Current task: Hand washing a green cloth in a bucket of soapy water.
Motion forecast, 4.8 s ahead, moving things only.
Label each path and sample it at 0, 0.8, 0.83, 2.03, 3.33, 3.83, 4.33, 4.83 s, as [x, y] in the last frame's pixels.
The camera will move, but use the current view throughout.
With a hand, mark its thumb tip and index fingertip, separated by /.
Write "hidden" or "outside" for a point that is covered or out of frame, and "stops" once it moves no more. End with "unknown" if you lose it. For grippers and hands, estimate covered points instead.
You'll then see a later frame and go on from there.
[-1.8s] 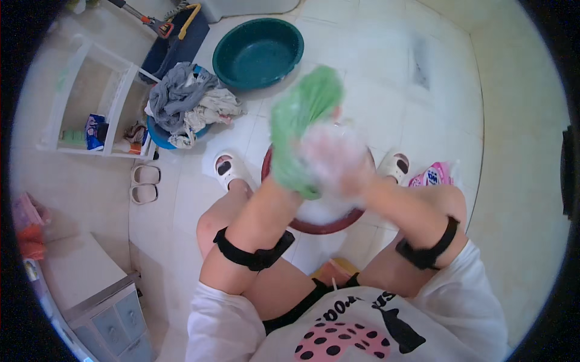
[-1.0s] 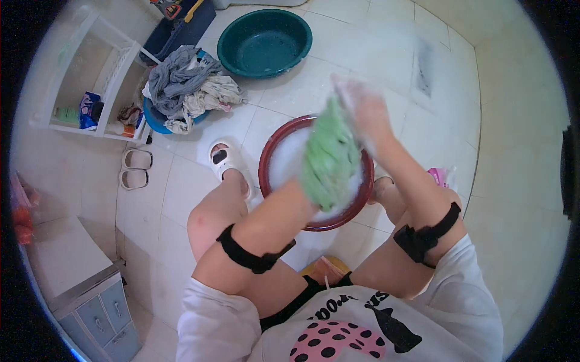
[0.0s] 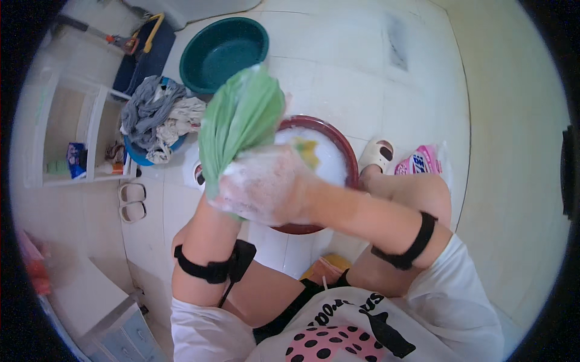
green cloth with yellow trim: [240, 122] [251, 132] [262, 157] [315, 162] [291, 121] [307, 120] [320, 133] [284, 110]
left hand: [276, 133]/[271, 104] [274, 124]/[275, 92] [292, 133]/[289, 99] [330, 160]/[318, 122] [255, 167]/[252, 141] [329, 163]/[314, 105] [326, 142]/[316, 111] [317, 171]/[317, 122]
right hand: [238, 186]/[230, 175] [248, 155]/[244, 144] [258, 135]/[255, 123] [319, 59]/[322, 48] [307, 108]/[290, 101] [313, 59]/[288, 60] [310, 60]/[298, 61] [270, 112]/[290, 55]

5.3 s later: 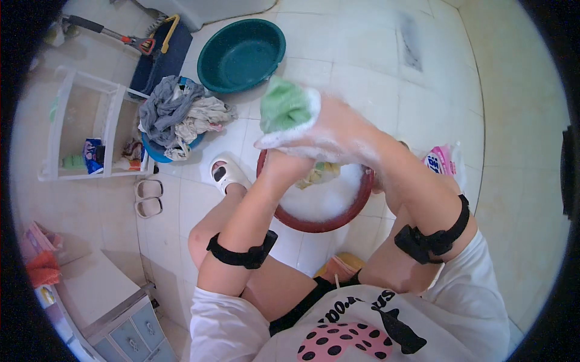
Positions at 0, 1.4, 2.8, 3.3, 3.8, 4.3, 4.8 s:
green cloth with yellow trim: [292, 116] [341, 109] [295, 93] [275, 95] [224, 97] [196, 106] [310, 75]
left hand: [322, 143]/[315, 117] [349, 157]/[353, 125] [307, 121]/[294, 97] [291, 114]/[281, 99] [244, 118]/[227, 95] [140, 109]/[183, 87] [310, 122]/[297, 88]
right hand: [274, 129]/[288, 94] [357, 36]/[344, 55] [293, 160]/[278, 149] [286, 164]/[277, 146] [289, 161]/[283, 153] [304, 136]/[300, 131] [335, 58]/[331, 54]

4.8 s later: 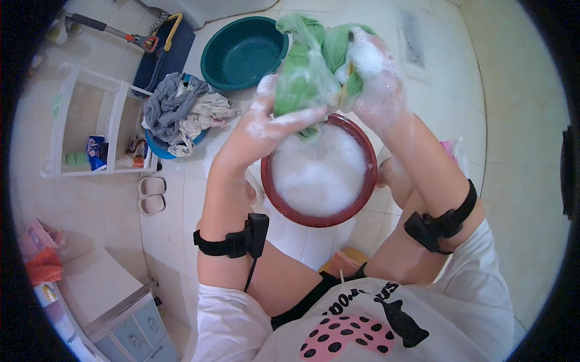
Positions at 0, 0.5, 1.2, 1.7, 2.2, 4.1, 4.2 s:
green cloth with yellow trim: [315, 68] [295, 99] [317, 107] [301, 115] [326, 94] [275, 108] [282, 104]
left hand: [316, 113]/[302, 80] [324, 151]/[317, 115] [348, 142]/[334, 96] [327, 130]/[313, 96] [331, 129]/[295, 69] [254, 104]/[248, 83] [273, 102]/[254, 84]
right hand: [339, 52]/[335, 48] [282, 102]/[291, 83] [335, 58]/[319, 57] [304, 151]/[287, 116] [342, 48]/[322, 61] [275, 128]/[263, 106] [277, 136]/[267, 110]

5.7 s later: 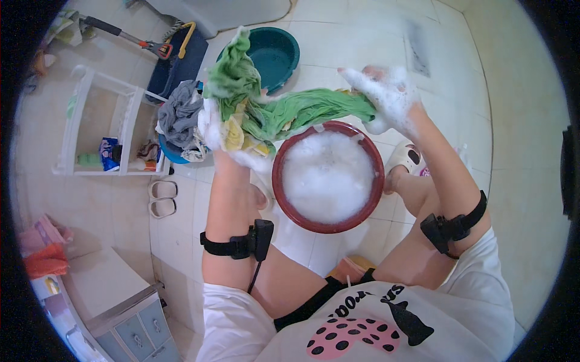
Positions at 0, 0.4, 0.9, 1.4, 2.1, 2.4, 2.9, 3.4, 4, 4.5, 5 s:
green cloth with yellow trim: [267, 107] [307, 92] [285, 91] [294, 102] [272, 110] [280, 123] [294, 144] [287, 150] [293, 145] [298, 123] [344, 140]
left hand: [219, 99]/[226, 81] [268, 98]/[269, 83] [225, 85]/[229, 78] [219, 90]/[245, 74] [223, 90]/[245, 73] [269, 106]/[291, 93] [270, 124]/[291, 118] [264, 121]/[269, 115] [283, 133]/[258, 115] [304, 137]/[294, 101] [347, 152]/[337, 118]
right hand: [345, 101]/[356, 88] [305, 131]/[301, 100] [321, 101]/[316, 93] [353, 72]/[322, 84] [301, 88]/[298, 82] [281, 91]/[291, 90] [272, 140]/[280, 124] [297, 139]/[293, 127] [307, 118]/[293, 111] [320, 115]/[307, 102] [322, 122]/[301, 106]

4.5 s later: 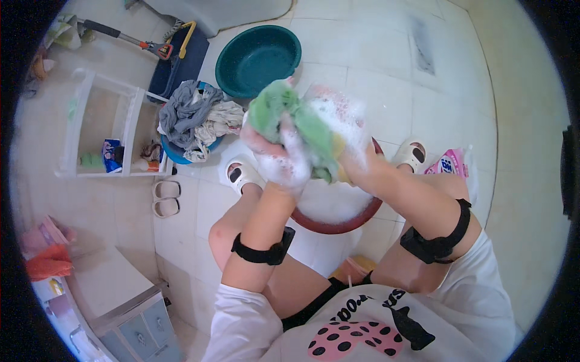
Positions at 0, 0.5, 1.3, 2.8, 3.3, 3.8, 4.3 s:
green cloth with yellow trim: [299, 127] [346, 145] [309, 139] [323, 116] [295, 113] [312, 129] [290, 157]
left hand: [305, 142]/[294, 104] [349, 158]/[338, 123] [339, 155]/[325, 121] [332, 141]/[295, 114] [232, 85]/[256, 71] [301, 118]/[309, 109] [283, 148]/[297, 139]
right hand: [322, 118]/[308, 104] [323, 126]/[302, 108] [309, 123]/[298, 118] [330, 90]/[326, 87] [332, 52]/[328, 58] [308, 98]/[324, 105] [278, 187]/[292, 177]

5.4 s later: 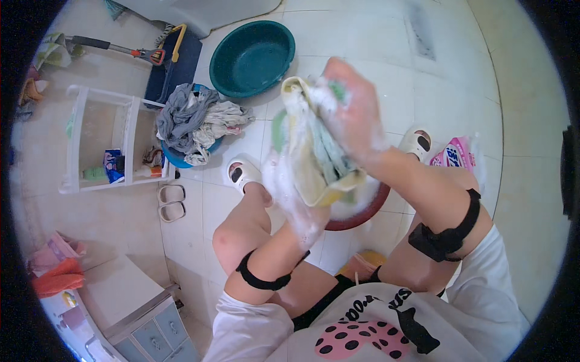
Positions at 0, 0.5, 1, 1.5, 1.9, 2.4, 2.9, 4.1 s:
green cloth with yellow trim: [315, 145] [269, 148] [306, 157] [267, 147] [264, 157] [324, 164] [261, 134] [300, 124]
left hand: [303, 152]/[293, 133] [312, 164]/[303, 135] [311, 173]/[306, 157] [278, 157]/[287, 144] [294, 160]/[293, 134] [328, 182]/[317, 154] unknown
right hand: [300, 120]/[310, 106] [278, 166]/[290, 156] [284, 134]/[290, 125] [284, 185]/[292, 170] [283, 187]/[290, 179] [294, 142]/[302, 139] [286, 146]/[294, 152] [291, 143]/[299, 133]

